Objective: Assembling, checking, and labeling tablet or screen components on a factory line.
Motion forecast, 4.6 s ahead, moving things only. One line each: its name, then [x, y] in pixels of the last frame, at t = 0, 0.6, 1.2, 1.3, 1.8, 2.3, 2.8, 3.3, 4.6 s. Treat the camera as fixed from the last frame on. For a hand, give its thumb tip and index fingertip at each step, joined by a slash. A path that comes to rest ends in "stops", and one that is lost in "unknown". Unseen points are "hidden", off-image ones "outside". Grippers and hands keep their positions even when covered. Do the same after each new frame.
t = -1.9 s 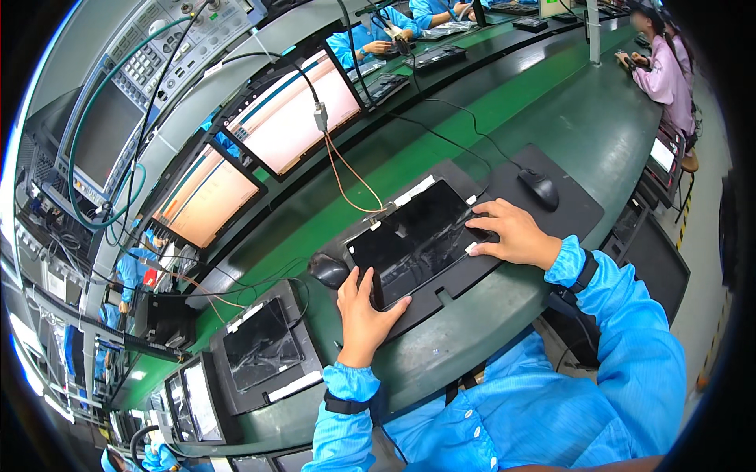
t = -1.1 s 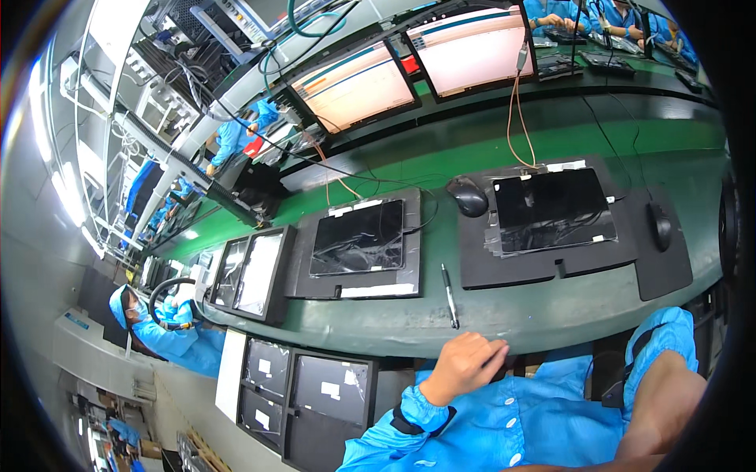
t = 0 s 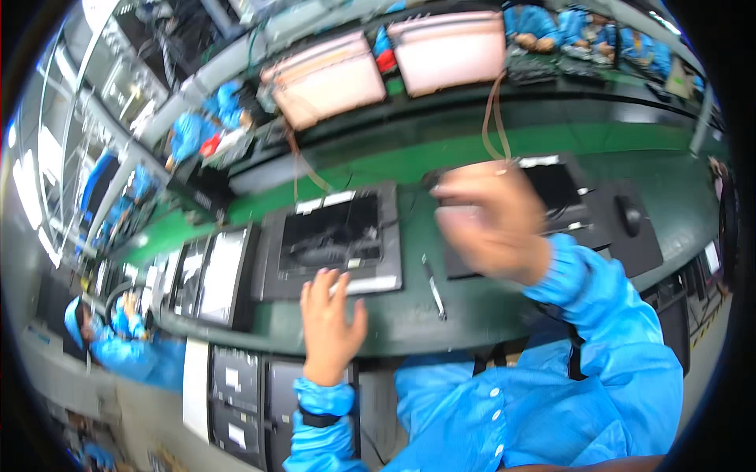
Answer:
gray tablet in protective film: [331, 236] [338, 232] [373, 385] [391, 391] [417, 355] [376, 386] [318, 460] [321, 458] [314, 459]
gray tablet in protective film: [287, 389] [287, 389] [287, 389] [287, 389] [287, 389] [287, 389] [287, 389] [287, 389] [309, 398]
black two-slot foam tray: [283, 419] [283, 419] [283, 419] [283, 419] [283, 419] [283, 419] [283, 419] [283, 419] [299, 433]
black pen: [433, 287] [433, 287] [443, 292] [451, 311] [488, 357] [451, 364] [331, 395] [325, 395] [367, 353]
left hand: [359, 302]/[345, 276] [343, 273]/[325, 231] [333, 404]/[322, 390] [360, 401]/[362, 386] [391, 371]/[394, 355] [348, 407]/[345, 396] outside/[301, 464] [310, 471]/[300, 465] outside
right hand: [447, 219]/[451, 193] [383, 226]/[384, 212] [458, 302]/[452, 296] [455, 317]/[457, 313] [461, 355]/[456, 343] [429, 364]/[415, 351] [324, 406]/[322, 403] [313, 407]/[312, 406] [357, 362]/[351, 344]

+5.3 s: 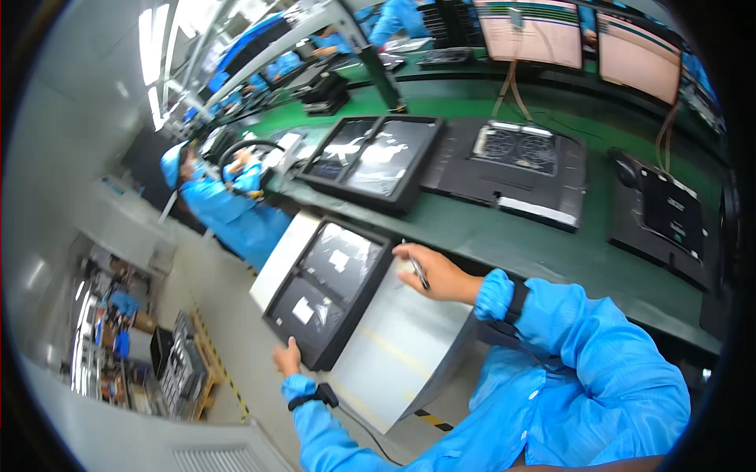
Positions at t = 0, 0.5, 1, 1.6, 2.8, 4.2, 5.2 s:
black two-slot foam tray: hidden hidden hidden [585, 231] [408, 328] stops
black pen: [417, 270] [684, 337] [662, 428] [602, 391] [566, 231] [578, 235] [578, 235]
left hand: [291, 337]/[281, 340] [342, 294]/[327, 289] [510, 246]/[507, 232] [498, 329]/[517, 269] [439, 351]/[462, 349] [573, 258]/[570, 223] [569, 253]/[566, 222]
right hand: [397, 278]/[395, 254] [678, 321]/[689, 310] [654, 420]/[655, 427] [610, 395]/[612, 387] [583, 222]/[588, 208] [612, 168]/[611, 150] [617, 161]/[619, 140]

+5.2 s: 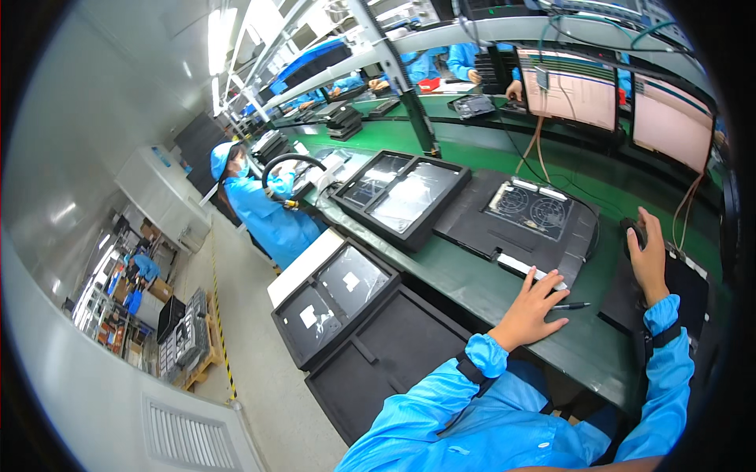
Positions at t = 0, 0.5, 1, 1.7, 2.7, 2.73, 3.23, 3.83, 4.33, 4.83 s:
black-screen Acer tablet: [689, 295] [689, 295] [689, 295] [689, 295] [689, 295] [689, 295] [689, 295] [689, 295] [683, 297] [695, 314]
black cable with white plug: [704, 312] [704, 312] [704, 312] [704, 312] [704, 312] [704, 312] [704, 312] [695, 310] [704, 319] [701, 336]
left hand: [561, 321]/[564, 291] [546, 320]/[551, 293] [539, 317]/[545, 291] [536, 316]/[543, 290] [543, 303]/[548, 276] [543, 303]/[547, 276] [536, 311]/[546, 284] [655, 351]/[653, 350] [666, 312]/[671, 324] [664, 361]/[673, 349]
right hand: [631, 236]/[637, 213] [602, 374]/[610, 371] [608, 364]/[614, 363] [606, 363]/[613, 363] [606, 351]/[610, 359] [606, 351]/[610, 359] [665, 348]/[671, 341] [694, 316]/[694, 308] [700, 325]/[702, 319] unknown

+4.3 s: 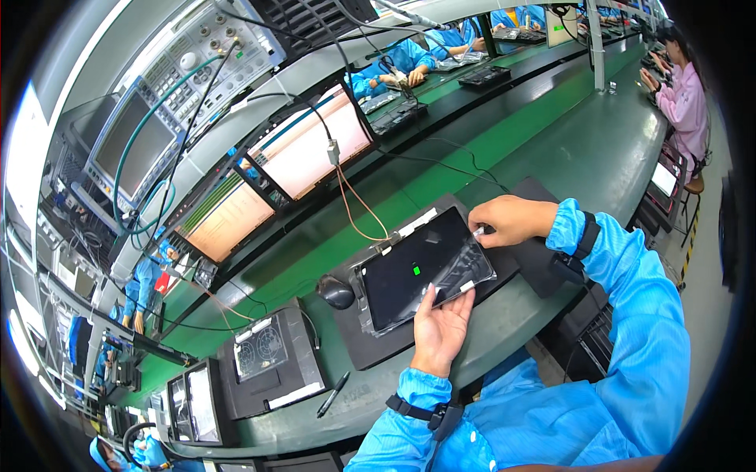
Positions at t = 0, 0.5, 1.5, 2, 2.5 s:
black-screen Acer tablet: [424, 269] [424, 293] [595, 295] [588, 292] hidden
black cable with white plug: [480, 231] [491, 245] [516, 275] stops
left hand: [431, 285]/[451, 278] [452, 338]/[453, 317] [428, 406]/[424, 406] [412, 447]/[406, 445] [431, 423]/[422, 419]
right hand: [481, 241]/[478, 233] [537, 286]/[512, 261] [610, 284]/[602, 282] [593, 286]/[600, 308] [527, 237]/[529, 207]

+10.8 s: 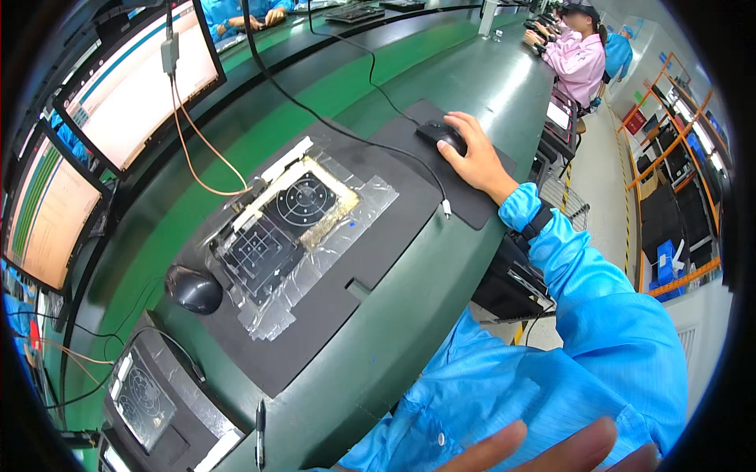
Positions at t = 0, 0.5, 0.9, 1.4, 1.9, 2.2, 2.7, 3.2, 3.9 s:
black wired mouse: [442, 137] [438, 140] [436, 140] [430, 143] [431, 143] [429, 141] [428, 144] [439, 139] [440, 140]
right hand: [442, 145]/[447, 118] [437, 152]/[444, 124] [433, 153]/[440, 125] [427, 154]/[436, 129] [427, 154]/[435, 129] [426, 151]/[434, 127] [429, 156]/[436, 132] [440, 147]/[445, 124] [442, 146]/[446, 124]

